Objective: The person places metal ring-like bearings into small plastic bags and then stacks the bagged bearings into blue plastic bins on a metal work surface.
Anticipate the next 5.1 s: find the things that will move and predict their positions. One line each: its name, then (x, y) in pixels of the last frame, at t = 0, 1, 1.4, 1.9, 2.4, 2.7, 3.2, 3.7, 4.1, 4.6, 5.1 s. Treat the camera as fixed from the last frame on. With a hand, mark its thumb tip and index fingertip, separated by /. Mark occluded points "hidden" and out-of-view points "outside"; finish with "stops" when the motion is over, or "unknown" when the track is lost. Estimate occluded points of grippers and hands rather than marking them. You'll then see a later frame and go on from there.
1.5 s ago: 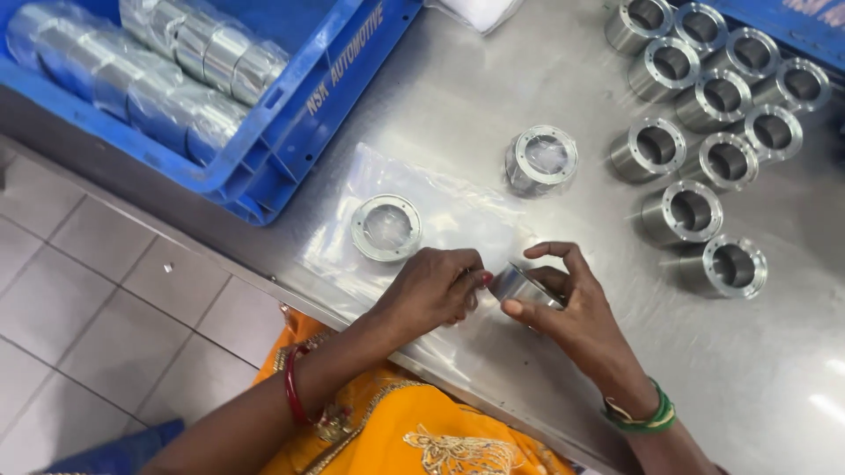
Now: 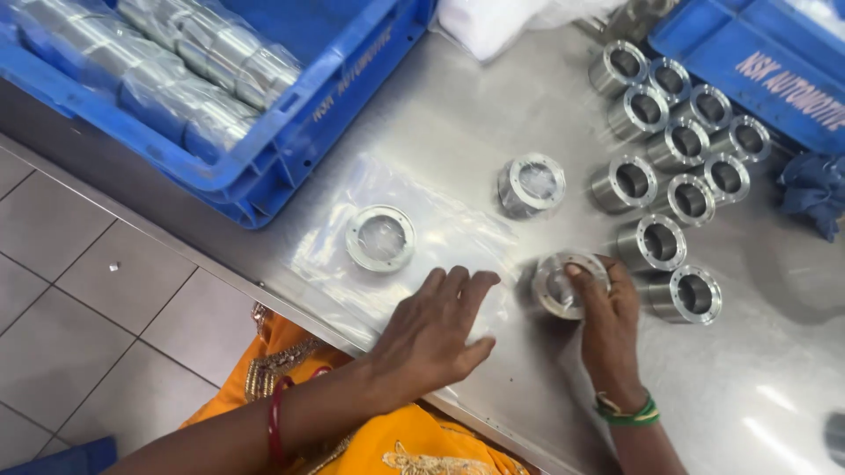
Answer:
metal ring bearing: (569, 285) (504, 141) stops
metal ring bearing: (651, 244) (574, 307) (509, 297) (533, 314) (546, 292) (565, 289) (507, 126) (495, 144) (529, 122) (514, 112) (509, 119)
metal ring bearing: (625, 183) (625, 183) (625, 183) (625, 183) (625, 183) (625, 183) (625, 183) (625, 183) (625, 183) (625, 183) (589, 275)
left hand: (495, 343)/(489, 281) (496, 295)/(475, 296) (482, 275)/(472, 273) (550, 334)/(549, 301) (524, 314)/(521, 278) (560, 338)/(539, 296) (486, 309)/(483, 296) (487, 305)/(478, 302) (485, 308)/(484, 304) (492, 307)/(478, 308) (487, 294)/(477, 296)
right hand: (576, 271)/(577, 262) (542, 318)/(578, 261) (514, 288)/(524, 264) (513, 331)/(529, 299) (550, 336)/(542, 312) (533, 308)/(565, 265) (525, 100)/(530, 102) (489, 140)/(516, 113) (540, 98)/(551, 108) (534, 93)/(534, 88) (555, 282)/(590, 232)

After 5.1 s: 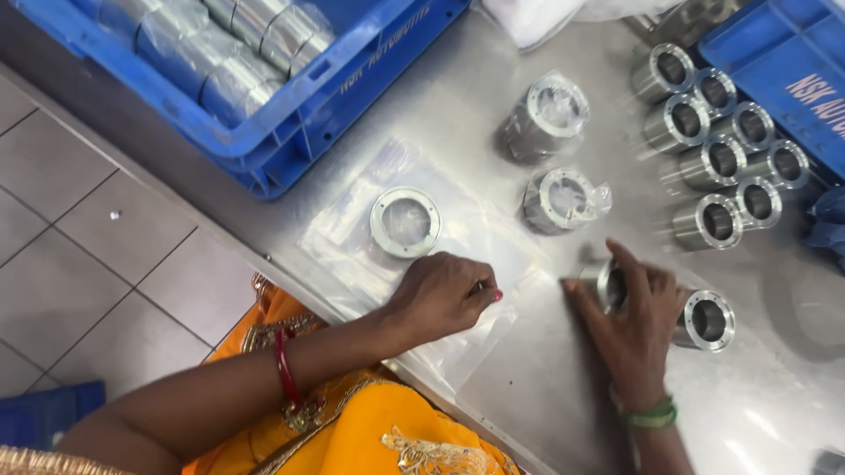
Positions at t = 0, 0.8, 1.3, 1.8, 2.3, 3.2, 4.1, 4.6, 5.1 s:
metal ring bearing: (609, 286) (506, 276) (550, 299) (564, 298) (566, 195) (589, 162) stops
metal ring bearing: (709, 222) (709, 222) (709, 222) (709, 222) (709, 222) (709, 222) (524, 309) (499, 296) (563, 304)
left hand: (499, 294)/(487, 294) (627, 325)/(611, 291) (523, 317)/(525, 279) (534, 341)/(521, 286) (487, 320)/(478, 314) (477, 323)/(466, 318) (495, 289)/(481, 292) (604, 353)/(598, 332) (528, 305)/(530, 278)
right hand: (568, 288)/(611, 241) (531, 319)/(559, 292) (541, 344)/(538, 322) (554, 292)/(580, 271) (595, 171)/(612, 155) (567, 193)/(635, 119) (540, 314)/(547, 271) (522, 333)/(546, 307) (545, 345)/(539, 318)

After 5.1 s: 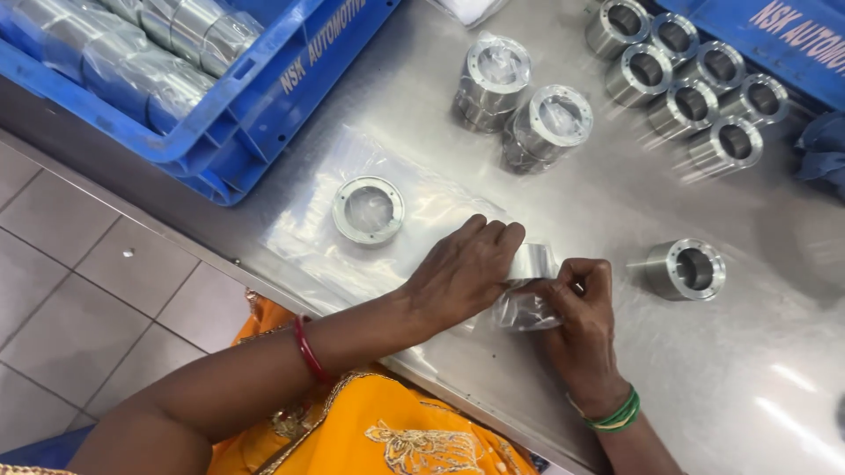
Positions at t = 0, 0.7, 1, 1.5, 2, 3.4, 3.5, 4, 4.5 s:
metal ring bearing: (531, 263) (586, 179) (576, 78) (545, 82) stops
metal ring bearing: (684, 269) (684, 269) (684, 269) (643, 268) (495, 281) (514, 256) (523, 246) (584, 66) (567, 69)
left hand: (507, 274)/(505, 247) (476, 328)/(486, 268) (473, 284)/(472, 281) (467, 282)/(459, 278) (469, 266)/(459, 268) (520, 283)/(494, 248) (502, 263)/(493, 238) (480, 285)/(472, 280) (459, 283)/(454, 287)
right hand: (531, 311)/(520, 285) (618, 159)/(632, 152) (617, 80)/(606, 91) (607, 273)/(650, 234) (490, 293)/(518, 237) (492, 303)/(530, 248) (512, 277)/(552, 234) (613, 62)/(603, 76) (588, 76)/(596, 51)

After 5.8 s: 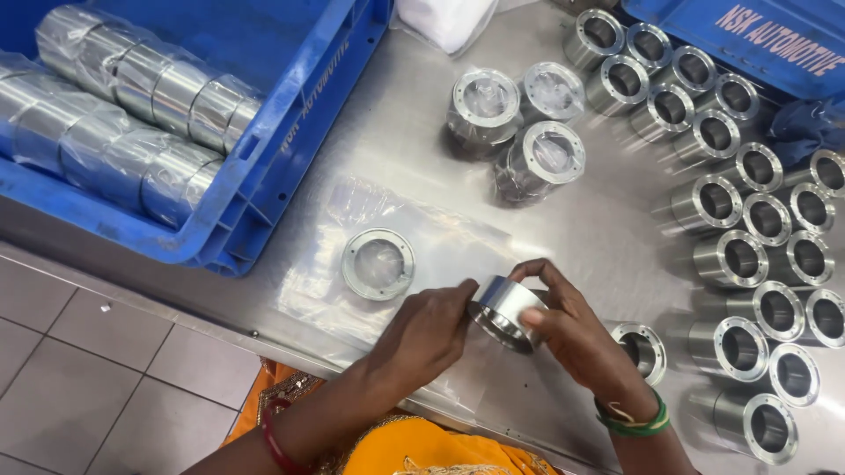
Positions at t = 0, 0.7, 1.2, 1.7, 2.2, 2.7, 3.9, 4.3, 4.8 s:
metal ring bearing: (551, 154) (551, 154) (551, 154) (551, 154) (551, 154) (551, 154) (551, 154) (551, 154) (555, 176)
metal ring bearing: (523, 179) (523, 179) (523, 179) (523, 179) (523, 179) (523, 179) (523, 179) (537, 207) (555, 241)
metal ring bearing: (508, 313) (513, 296) (517, 284) (565, 306) (604, 215) (604, 215) (604, 215) (604, 215) (576, 205)
metal ring bearing: (635, 354) (635, 354) (635, 354) (635, 354) (620, 355) (501, 319) (584, 294) (632, 209) (602, 194)
left hand: (463, 305)/(466, 298) (580, 397)/(561, 357) (503, 307)/(487, 268) (505, 371)/(500, 298) (482, 326)/(468, 320) (468, 300)/(455, 301) (593, 328)/(556, 306) (568, 198)/(567, 133) (556, 205)/(579, 132)
right hand: (529, 322)/(508, 282) (514, 364)/(530, 314) (523, 342)/(512, 303) (556, 271)/(563, 255) (572, 381)/(604, 315) (501, 302)/(514, 274) (554, 309)/(591, 265) (640, 182)/(639, 180) (551, 230)/(589, 169)

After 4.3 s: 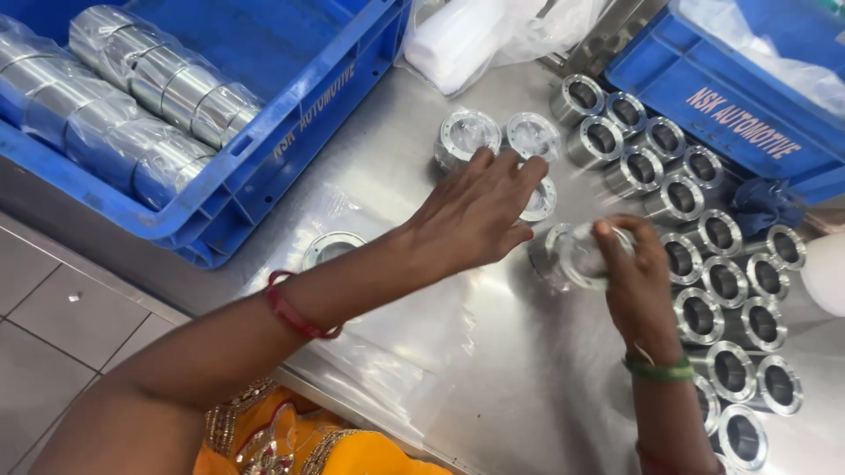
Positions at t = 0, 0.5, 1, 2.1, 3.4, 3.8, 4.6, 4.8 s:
metal ring bearing: (535, 198) (526, 217) (542, 283) (231, 7) hidden (210, 58) stops
metal ring bearing: (509, 244) (520, 279) (532, 315) (242, 23) hidden (239, 77) stops
metal ring bearing: (520, 159) (520, 159) (520, 159) (520, 159) (520, 159) (531, 194) (302, 151) (66, 29)
metal ring bearing: (531, 139) (531, 139) (531, 139) (531, 139) (531, 139) (543, 179) (285, 99) outside
metal ring bearing: (554, 255) (541, 245) (590, 347) (236, 33) (275, 91) stops
metal ring bearing: (589, 255) (565, 239) (626, 357) (241, 42) (299, 106) stops
left hand: (530, 235)/(534, 175) (524, 244)/(551, 179) (552, 325)/(561, 264) (226, 47)/outside (318, 9)/outside (520, 281)/(528, 228) (289, 105)/(279, 61) outside
right hand: (599, 231)/(601, 230) (517, 267)/(558, 215) (581, 368)/(602, 318) (251, 88)/outside (522, 175)/(553, 96) (517, 217)/(534, 155) (330, 126)/(323, 122) outside

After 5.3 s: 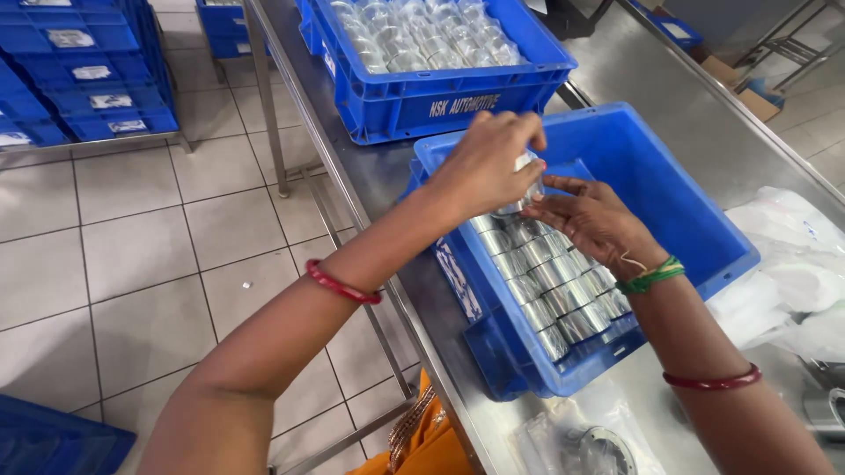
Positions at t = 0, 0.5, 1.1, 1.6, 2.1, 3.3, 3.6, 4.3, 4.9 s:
metal ring bearing: (518, 195) (524, 216) hidden hidden hidden (508, 194) hidden hidden hidden
metal ring bearing: (524, 172) (518, 199) (506, 167) hidden hidden (499, 175) hidden hidden hidden
left hand: (540, 169)/(534, 143) (523, 185)/(525, 182) (501, 180)/(499, 179) outside outside outside outside outside outside
right hand: (549, 178)/(536, 181) (528, 195)/(540, 196) (745, 330)/(731, 310) outside outside outside outside outside outside

